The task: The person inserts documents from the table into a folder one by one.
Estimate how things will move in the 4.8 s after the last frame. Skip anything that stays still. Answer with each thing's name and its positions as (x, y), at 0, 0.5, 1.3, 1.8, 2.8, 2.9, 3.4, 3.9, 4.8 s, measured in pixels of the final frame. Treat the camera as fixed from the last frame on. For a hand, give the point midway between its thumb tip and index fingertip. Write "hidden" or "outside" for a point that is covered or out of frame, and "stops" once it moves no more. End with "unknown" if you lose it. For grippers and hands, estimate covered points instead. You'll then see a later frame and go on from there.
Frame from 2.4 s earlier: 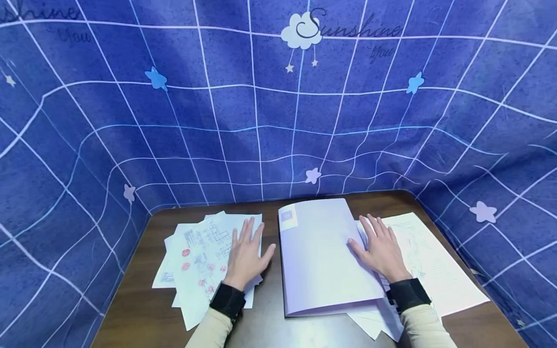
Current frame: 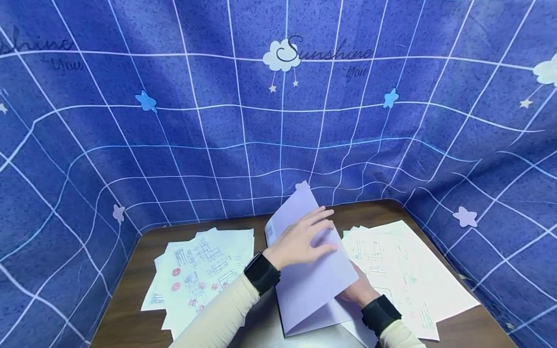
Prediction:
lavender folder with metal clip: (310, 266) (298, 274) (269, 279) stops
left hand: (327, 239) (268, 236) (194, 271) (204, 285) (252, 275) (258, 274) (267, 277) (265, 279) (269, 276)

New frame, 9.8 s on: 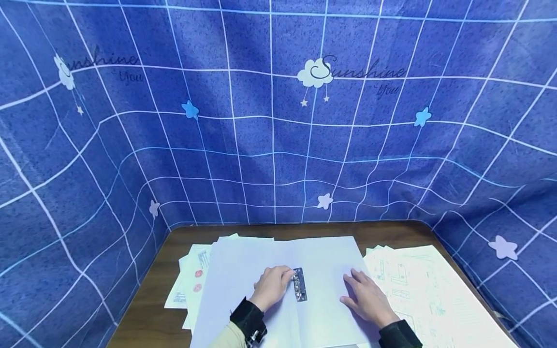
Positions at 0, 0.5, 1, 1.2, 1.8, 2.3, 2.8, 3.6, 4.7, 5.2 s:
left hand: (288, 273) (286, 262) (287, 256) (287, 256) (289, 257) (289, 258) (286, 266) (285, 298) (287, 298) unknown

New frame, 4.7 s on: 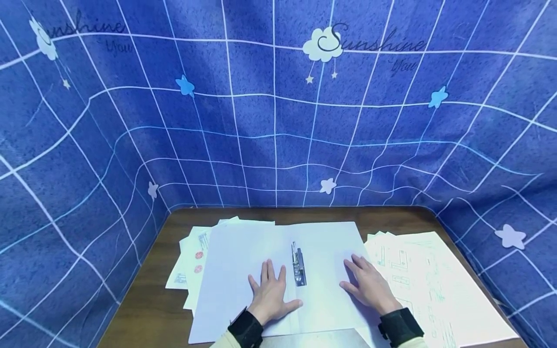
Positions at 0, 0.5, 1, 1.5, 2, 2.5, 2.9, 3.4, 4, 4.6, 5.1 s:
right hand: (338, 272) (343, 265) (376, 255) (410, 269) (418, 278) (418, 280) (418, 280) (417, 281) (418, 280) (428, 278) (435, 288)

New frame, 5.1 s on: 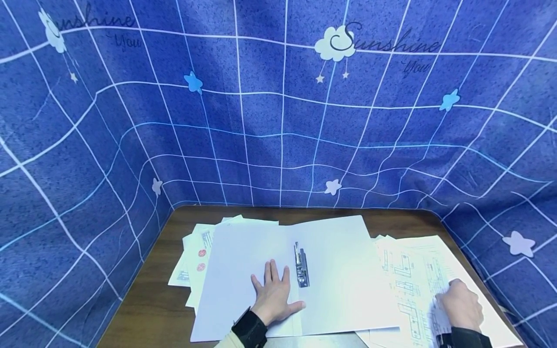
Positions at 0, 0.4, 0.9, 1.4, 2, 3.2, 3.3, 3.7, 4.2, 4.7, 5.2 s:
white document with technical drawings: (419, 297) (421, 295) (433, 279) (441, 252) (400, 253) (345, 269) (345, 269) (348, 269) (340, 268) stops
right hand: (441, 293) (446, 287) (466, 261) (487, 235) (431, 228) (368, 244) (368, 243) (369, 244) (362, 245) (359, 251) (360, 253)

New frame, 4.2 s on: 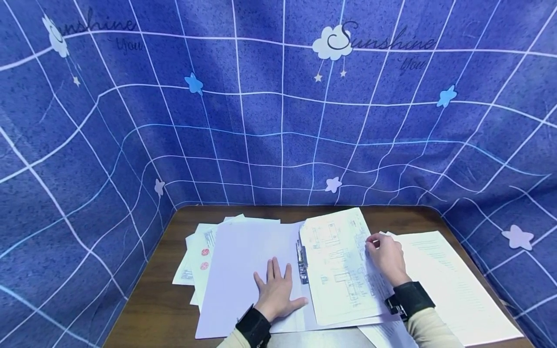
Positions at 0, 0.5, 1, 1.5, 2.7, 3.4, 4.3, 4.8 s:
right hand: (362, 242) (360, 248) (360, 250) (356, 257) (353, 263) (365, 252) (416, 256) (433, 265)

